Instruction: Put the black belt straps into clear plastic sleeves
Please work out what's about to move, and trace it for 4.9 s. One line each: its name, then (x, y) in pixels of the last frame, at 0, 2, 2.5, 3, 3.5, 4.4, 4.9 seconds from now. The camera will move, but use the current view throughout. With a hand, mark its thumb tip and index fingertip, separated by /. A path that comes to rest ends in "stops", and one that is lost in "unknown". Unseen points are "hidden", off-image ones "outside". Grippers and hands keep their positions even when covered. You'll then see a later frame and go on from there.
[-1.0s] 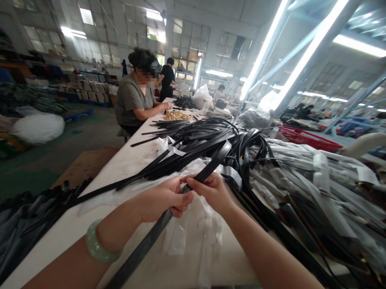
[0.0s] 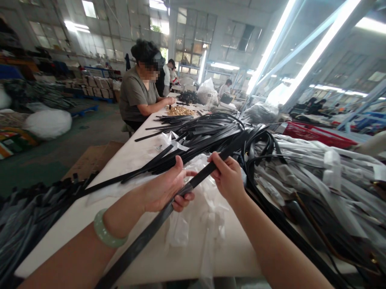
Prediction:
clear plastic sleeve: hidden hidden (208, 166) (194, 160) (128, 233) (182, 204) (173, 203)
left hand: (182, 155)/(200, 179) (32, 192)/(22, 182) (207, 171)/(213, 163) (205, 129)/(193, 137) (118, 161)/(119, 138) (177, 194)/(163, 162) (183, 172)/(175, 161)
right hand: (209, 158)/(205, 167) (204, 166)/(204, 166) (222, 151)/(216, 150) (192, 174)/(192, 175) (204, 171)/(197, 162) (192, 183)/(182, 191) (212, 156)/(216, 168)

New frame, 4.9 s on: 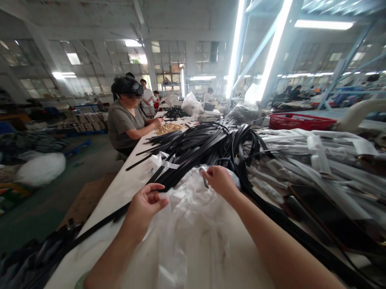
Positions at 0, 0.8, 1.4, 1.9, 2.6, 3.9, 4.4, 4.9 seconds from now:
clear plastic sleeve: (165, 237) (165, 254) (166, 258) (166, 259) (169, 251) (166, 264) stops
black belt strap: (222, 153) (202, 175) (203, 172) (199, 172) (192, 180) (200, 174) (188, 187) (187, 202)
left hand: (171, 198)/(163, 188) (178, 219)/(176, 192) (182, 221)/(180, 195) (180, 218)/(178, 194) (183, 214)/(176, 192) (184, 223)/(180, 198) (182, 217)/(179, 197) (179, 226)/(173, 231)
right hand: (202, 171)/(208, 182) (182, 206)/(188, 211) (177, 202)/(186, 208) (175, 209)/(180, 213) (190, 175)/(183, 186) (193, 174)/(190, 180) (180, 189)/(181, 196) (190, 175)/(189, 182)

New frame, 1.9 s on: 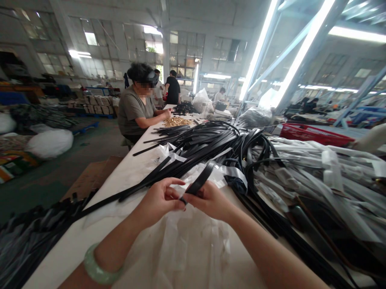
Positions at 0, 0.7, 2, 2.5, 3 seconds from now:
black belt strap: (210, 165) (202, 173) (211, 168) (197, 178) (194, 193)
left hand: (186, 206)/(185, 184) (190, 202)/(182, 182) (191, 211)/(186, 188) (190, 205)/(185, 187) (184, 213)/(177, 217)
right hand: (183, 197)/(186, 201) (201, 166)/(191, 177) (205, 166)/(200, 172) (190, 179)/(188, 186) (202, 167)/(198, 173)

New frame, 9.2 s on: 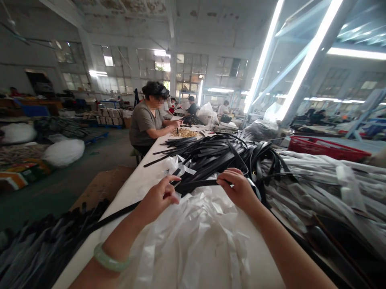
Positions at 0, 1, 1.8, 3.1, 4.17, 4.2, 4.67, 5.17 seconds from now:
clear plastic sleeve: (151, 245) (156, 248) (169, 251) (176, 252) (175, 254) (175, 254) (174, 254) (167, 268)
black belt strap: (232, 181) (235, 180) (228, 184) (209, 212) (199, 224) (198, 225) (184, 241) (178, 253)
left hand: (176, 199)/(180, 181) (181, 206)/(186, 185) (197, 215)/(197, 192) (207, 220)/(197, 191) (206, 221)/(197, 190) (206, 220)/(197, 190) (205, 222)/(198, 190) (207, 219)/(198, 186)
right hand: (217, 179)/(218, 185) (216, 185)/(219, 189) (213, 195)/(219, 203) (204, 190)/(214, 204) (202, 191)/(212, 204) (204, 188)/(213, 202) (192, 203)/(203, 216) (200, 191)/(209, 200)

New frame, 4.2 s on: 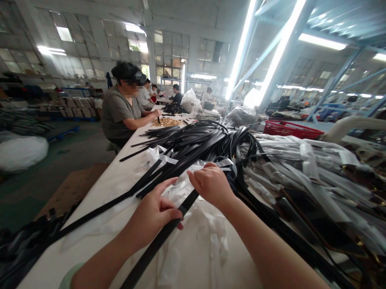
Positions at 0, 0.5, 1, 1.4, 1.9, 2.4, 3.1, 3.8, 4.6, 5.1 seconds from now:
clear plastic sleeve: (150, 255) (149, 256) (140, 273) outside hidden hidden hidden hidden hidden hidden
black belt strap: (176, 219) (161, 239) (154, 253) (149, 286) hidden hidden hidden hidden hidden hidden
clear plastic sleeve: hidden hidden hidden hidden hidden hidden (165, 208) (173, 176) (177, 205) (179, 221)
left hand: (184, 213)/(176, 182) (183, 215)/(177, 182) (185, 212)/(177, 177) (183, 222)/(181, 210) unknown
right hand: (182, 180)/(192, 193) (169, 198)/(182, 208) (177, 184)/(188, 191) (186, 185)/(189, 187) (186, 185)/(187, 186) (179, 201)/(180, 204) (189, 180)/(184, 180) (183, 184)/(185, 179) (169, 216)/(162, 201) (180, 186)/(177, 186)

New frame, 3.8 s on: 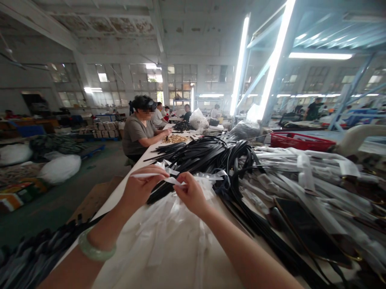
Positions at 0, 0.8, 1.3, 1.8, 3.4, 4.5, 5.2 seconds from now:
clear plastic sleeve: (166, 180) (169, 202) (171, 216) (158, 224) (127, 225) (126, 228) (133, 230)
black belt strap: hidden hidden hidden hidden (183, 164) (207, 184) (214, 179)
right hand: (175, 187)/(177, 184) (166, 215)/(162, 202) (172, 188)/(172, 190) (178, 183)/(177, 185) (157, 191)/(156, 186) (157, 201)/(156, 198) (176, 191)/(177, 193)

